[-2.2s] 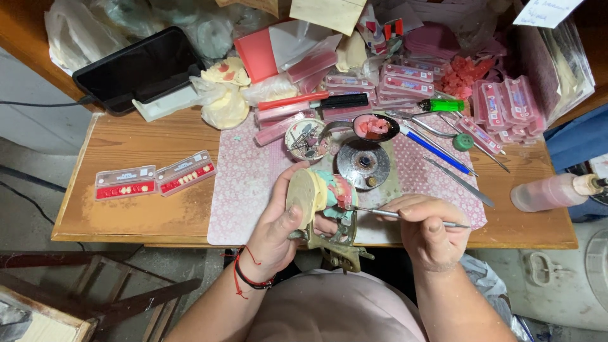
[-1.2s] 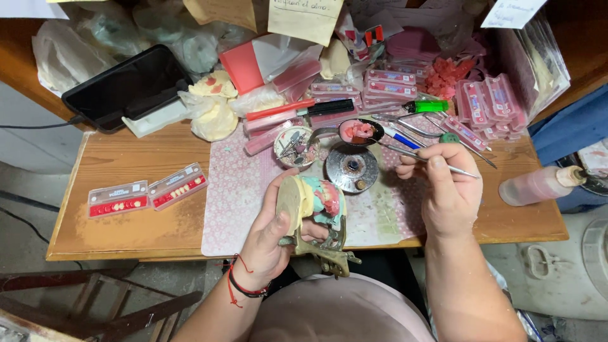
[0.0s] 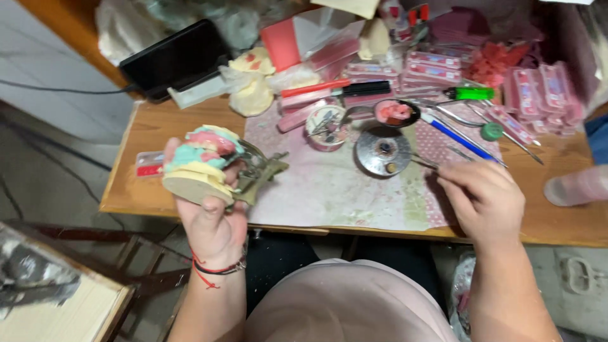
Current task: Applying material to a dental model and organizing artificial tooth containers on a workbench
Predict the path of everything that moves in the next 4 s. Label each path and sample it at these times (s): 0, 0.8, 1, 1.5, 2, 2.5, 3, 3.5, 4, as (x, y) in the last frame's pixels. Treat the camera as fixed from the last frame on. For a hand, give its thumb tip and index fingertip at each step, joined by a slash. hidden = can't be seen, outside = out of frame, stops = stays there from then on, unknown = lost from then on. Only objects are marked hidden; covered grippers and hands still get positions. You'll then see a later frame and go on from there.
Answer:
dental model on metal articulator: (214, 169) (19, 278) (88, 255) (259, 198) (274, 183) stops
clear tooth case with red insert: (216, 156) (216, 156) (216, 156) (216, 156) (216, 156) (219, 144) (355, 232) (422, 198) (415, 198)
left hand: (214, 206)/(172, 144) (65, 297)/outside (138, 269)/outside (272, 210)/(234, 182) (277, 236)/(244, 163) (220, 164)/(213, 123) (351, 257)/(346, 229) (421, 214)/(422, 198) (420, 210)/(418, 199)
right hand: (439, 175)/(441, 174) (187, 304)/(171, 299) (198, 255)/(187, 239) (271, 239)/(278, 150) (283, 221)/(301, 141) (294, 209)/(312, 151) (404, 208)/(403, 204) (458, 197)/(454, 192) (446, 200)/(446, 203)

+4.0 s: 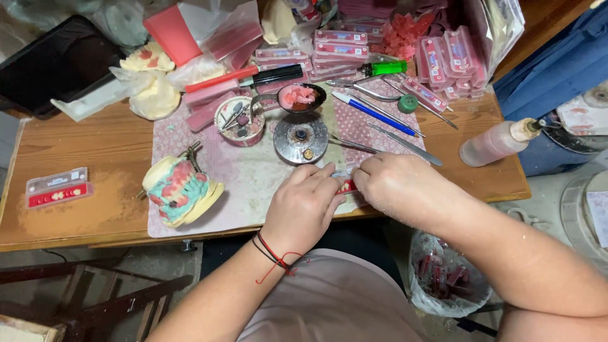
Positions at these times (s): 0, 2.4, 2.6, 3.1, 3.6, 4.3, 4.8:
clear tooth case with red insert: (58, 187) (53, 193) (34, 197) (245, 245) (319, 197) stops
clear pink tooth case with label: (340, 50) (340, 50) (340, 50) (340, 50) (340, 50) (342, 55) (371, 162)
left hand: (342, 194)/(340, 183) (62, 211)/(7, 162) (54, 219)/(2, 178) (250, 264)/(232, 217) (314, 218)/(312, 178) (310, 214)/(310, 201) (312, 216)/(312, 206)

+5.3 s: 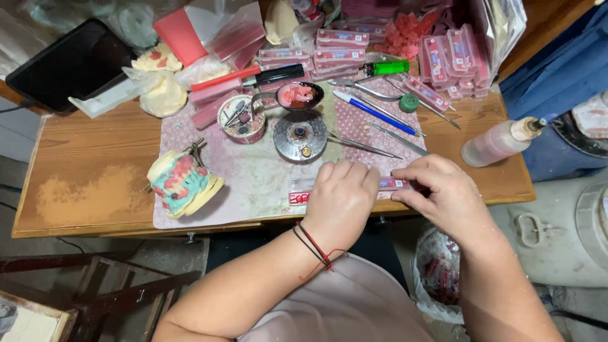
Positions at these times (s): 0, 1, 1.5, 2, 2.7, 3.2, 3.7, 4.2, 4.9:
clear pink tooth case with label: (385, 183) (382, 178) (368, 174) hidden hidden hidden hidden (378, 174) (379, 171)
left hand: (372, 184)/(375, 177) (372, 194)/(368, 173) (314, 202)/(314, 193) (313, 203)/(313, 198) (311, 202)/(313, 197) (310, 202)/(313, 198) (309, 201)/(311, 196) (372, 200)/(368, 188) (364, 197)/(369, 188)
right hand: (394, 192)/(393, 175) (393, 168)/(393, 167) (367, 182)/(365, 177) (326, 191)/(332, 191) (336, 197)/(335, 197) (337, 202)/(337, 196) (347, 190)/(355, 182) (408, 185)/(412, 175) (401, 180)/(405, 174)

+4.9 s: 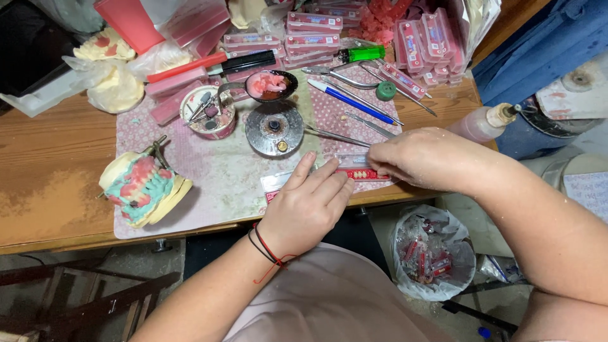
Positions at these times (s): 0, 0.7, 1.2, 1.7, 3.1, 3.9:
clear tooth case with red insert: (276, 188) (276, 188) (276, 188) (276, 188) (276, 188) (291, 197)
clear pink tooth case with label: (361, 167) (361, 169) (358, 168) (367, 171) (347, 82) (302, 42)
left hand: (346, 194)/(351, 184) (348, 194)/(351, 184) (349, 194)/(352, 184) (349, 194)/(353, 184) (307, 229)/(299, 220) (286, 209)/(277, 185)
right hand: (382, 174)/(386, 167) (383, 179)/(387, 177) (385, 178)/(390, 175) (379, 164)/(383, 151) (380, 100)/(374, 89) (315, 203)/(314, 160)

